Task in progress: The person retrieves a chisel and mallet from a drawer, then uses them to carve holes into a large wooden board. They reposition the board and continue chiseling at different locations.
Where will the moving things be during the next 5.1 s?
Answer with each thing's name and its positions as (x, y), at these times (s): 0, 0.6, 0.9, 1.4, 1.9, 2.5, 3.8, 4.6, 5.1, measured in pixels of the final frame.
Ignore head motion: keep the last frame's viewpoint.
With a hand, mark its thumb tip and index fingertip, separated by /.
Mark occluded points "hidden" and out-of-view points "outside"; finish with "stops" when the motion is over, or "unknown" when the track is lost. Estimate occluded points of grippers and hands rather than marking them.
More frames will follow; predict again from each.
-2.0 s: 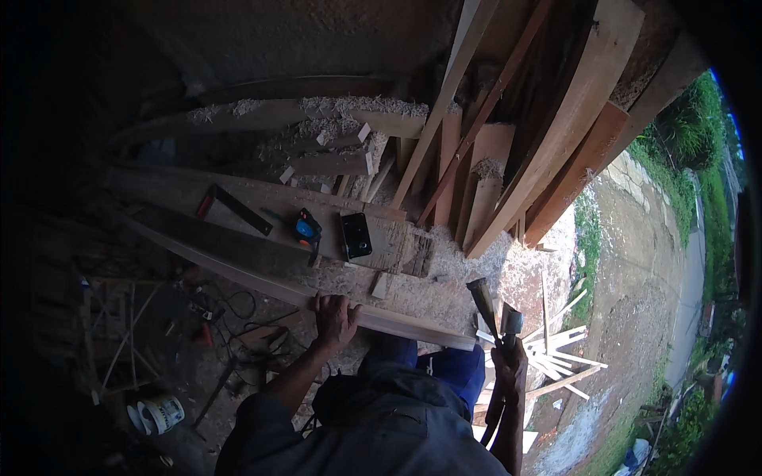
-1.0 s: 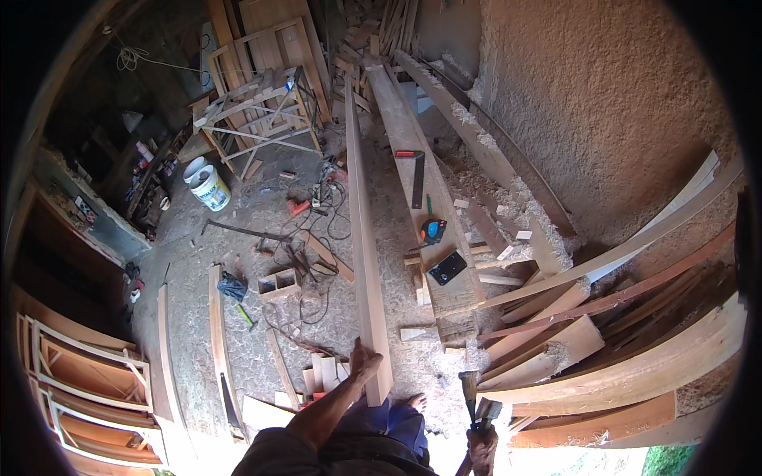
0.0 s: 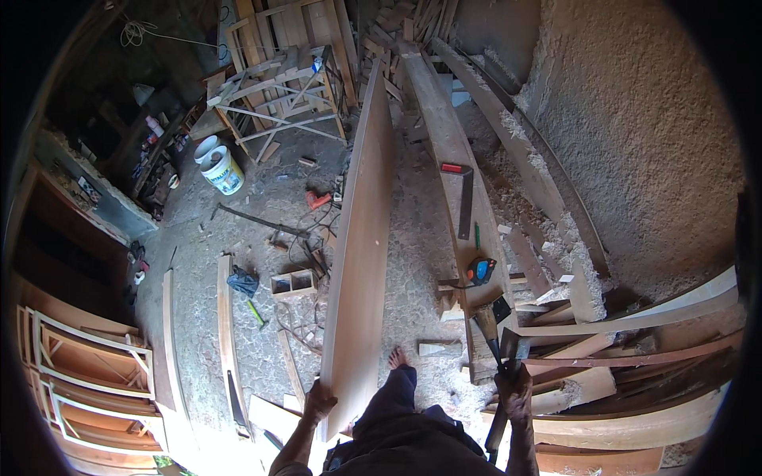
large wooden door panel: (361, 262) (358, 244) (364, 218) (381, 205) (379, 217) (382, 238) (395, 207) (388, 189) (388, 189)
wooden-handled chisel: (491, 333) (438, 222) (403, 145) (384, 108) (369, 103) (349, 116) (364, 150) (348, 155) (323, 169)
metal-headed hatchet-style mallet: (508, 375) (454, 246) (424, 173) (405, 127) (393, 117) (378, 119) (383, 133) (367, 134) (355, 137)
left hand: (337, 397)/(327, 383) (336, 359)/(326, 359) (350, 293)/(336, 295) (364, 243)/(357, 243) (372, 229)/(366, 230) (380, 234)/(371, 236) (374, 254)/(376, 257) (341, 186)/(340, 204) (309, 173)/(315, 173)
right hand: (498, 376)/(504, 371) (443, 236)/(445, 236) (416, 165)/(419, 167) (397, 123)/(399, 125) (386, 114)/(388, 115) (374, 124)/(374, 125) (383, 137)/(380, 135) (367, 137)/(364, 137) (357, 140)/(351, 144)

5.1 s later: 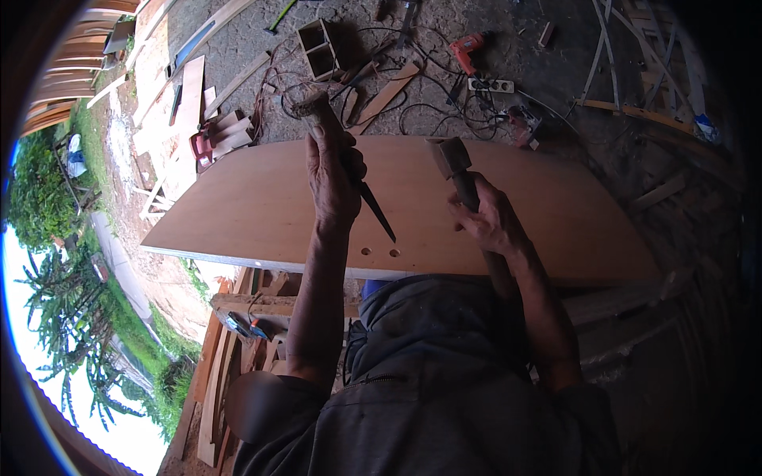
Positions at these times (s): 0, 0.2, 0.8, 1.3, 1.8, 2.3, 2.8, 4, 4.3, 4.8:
wooden-handled chisel: (343, 155) (361, 165) (379, 162) (361, 179) (356, 184) (380, 182) (394, 170) (409, 176) (380, 154) (386, 165)
metal-headed hatchet-style mallet: (470, 200) (496, 204) (505, 210) (506, 207) (508, 205) (506, 178) (484, 153) (457, 133) (499, 148) (501, 181)
left hand: (321, 128)/(341, 130) (357, 140)/(365, 140) (382, 139)/(381, 144) (375, 151)/(367, 161) (373, 158)/(364, 168) (404, 169)/(390, 180) (419, 157)/(403, 171) (440, 163)/(427, 163) (402, 131)/(394, 142) (409, 148)/(400, 155)
right hand: (454, 207)/(457, 185) (481, 211)/(484, 194) (491, 214)/(494, 202) (492, 209)/(494, 199) (494, 207)/(496, 196) (489, 188)/(490, 172) (475, 167)/(469, 141) (480, 138)/(465, 115) (485, 161)/(481, 135) (490, 192)/(491, 179)

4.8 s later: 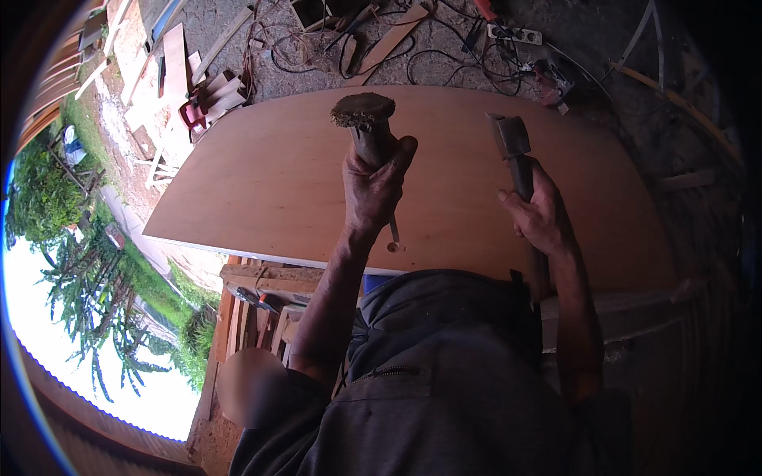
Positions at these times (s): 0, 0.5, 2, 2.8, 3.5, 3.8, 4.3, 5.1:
wooden-handled chisel: (377, 164) (387, 170) (369, 184) (375, 176) (390, 192) (385, 148) (407, 162) (418, 170)
metal-headed hatchet-style mallet: (522, 178) (526, 182) (517, 145) (509, 166) (451, 169) (504, 156) (513, 185) (512, 174)
left hand: (406, 141)/(394, 150) (417, 150)/(405, 165) (399, 161)/(389, 177) (407, 161)/(391, 177) (422, 179)/(408, 174) (408, 149)/(395, 135) (437, 149)/(420, 165) (451, 165)/(433, 173)
right hand: (505, 193)/(509, 172) (508, 195)/(512, 173) (502, 171)/(496, 127) (491, 183)/(492, 154) (481, 165)/(474, 134) (479, 174)/(480, 136) (496, 202)/(502, 175) (493, 189)/(500, 164)

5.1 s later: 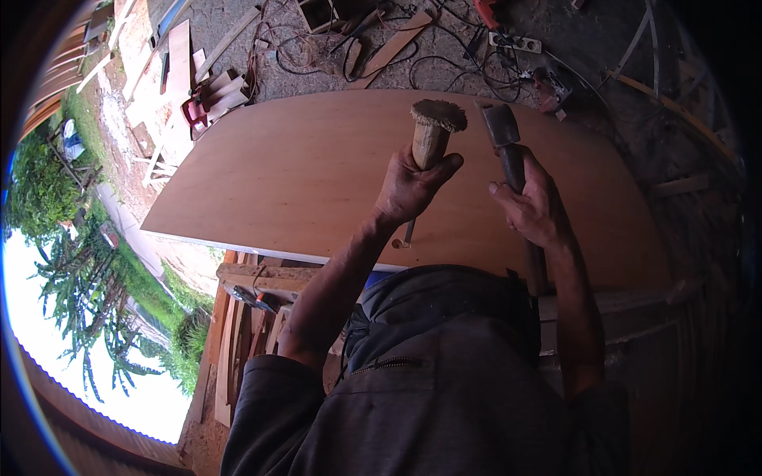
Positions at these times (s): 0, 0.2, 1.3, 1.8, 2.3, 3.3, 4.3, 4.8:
wooden-handled chisel: (425, 164) (423, 159) (404, 156) (409, 159) (398, 148) (408, 164) (402, 152) (422, 157)
metal-headed hatchet-style mallet: (514, 170) (521, 155) (514, 165) (515, 164) (518, 165) (569, 128) (513, 177) (520, 173)
left hand: (457, 160)/(439, 167) (454, 157)/(438, 164) (433, 146)/(422, 158) (443, 152)/(430, 154) (424, 138)/(411, 158) (439, 159)/(425, 161) (420, 150)/(416, 149) (449, 155)/(435, 166)
right hand: (497, 184)/(503, 161) (508, 166)/(514, 139) (499, 181)/(505, 155) (498, 181)/(505, 155) (498, 180)/(503, 153) (524, 143)/(534, 106) (502, 189)/(507, 167) (505, 189)/(513, 167)

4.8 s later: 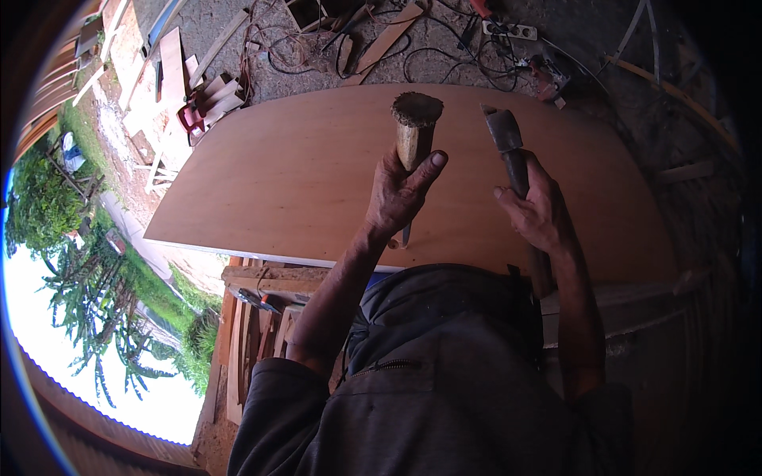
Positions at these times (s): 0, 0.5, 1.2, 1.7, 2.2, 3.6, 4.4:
wooden-handled chisel: (413, 158) (423, 156) (449, 165) (491, 180) (411, 159) (391, 174) (365, 162)
metal-headed hatchet-style mallet: (517, 170) (563, 145) (665, 103) (580, 121) (537, 144) (617, 62) (529, 147)
left hand: (440, 156)/(427, 166) (455, 164)/(436, 159) (474, 166)/(456, 157) (497, 194)/(486, 172) (445, 153)/(429, 157) (424, 165)/(409, 165) (396, 148)/(381, 153)
right hand: (501, 187)/(509, 163) (542, 155)/(550, 125) (634, 108)/(633, 87) (547, 140)/(552, 105) (514, 158)/(517, 133) (529, 39)/(532, 3) (506, 162)/(509, 133)

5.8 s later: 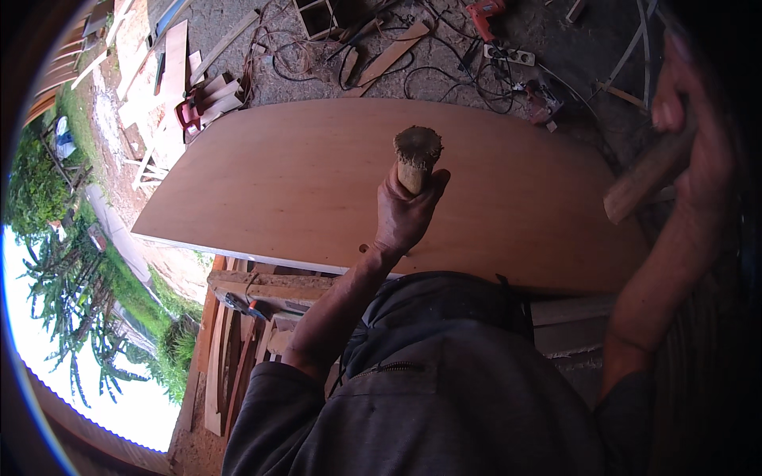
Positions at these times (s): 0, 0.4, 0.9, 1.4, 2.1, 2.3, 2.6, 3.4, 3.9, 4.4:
wooden-handled chisel: (412, 178) (452, 176) (380, 153) (375, 174) (371, 179) (379, 176) (359, 181) (326, 175) (375, 173) (344, 149)
metal-headed hatchet-style mallet: (673, 149) (514, 160) (552, 171) (520, 181) (523, 180) (514, 176) (581, 110) (537, 150) (503, 176) (517, 161)
left hand: (442, 178)/(430, 171) (477, 184)/(458, 172) (419, 152)/(404, 149) (402, 160)/(388, 170) (397, 161)/(383, 175) (405, 161)/(390, 173) (389, 163)/(378, 178) (351, 152)/(350, 159) (404, 161)/(394, 170) (390, 141)/(379, 147)
right hand: (628, 56)/(623, 48) (509, 179)/(505, 143) (529, 187)/(530, 160) (502, 198)/(504, 172) (503, 195)/(505, 170) (497, 192)/(499, 166) (544, 100)/(549, 71) (514, 160)/(516, 132) (487, 191)/(493, 171) (499, 179)/(500, 154)

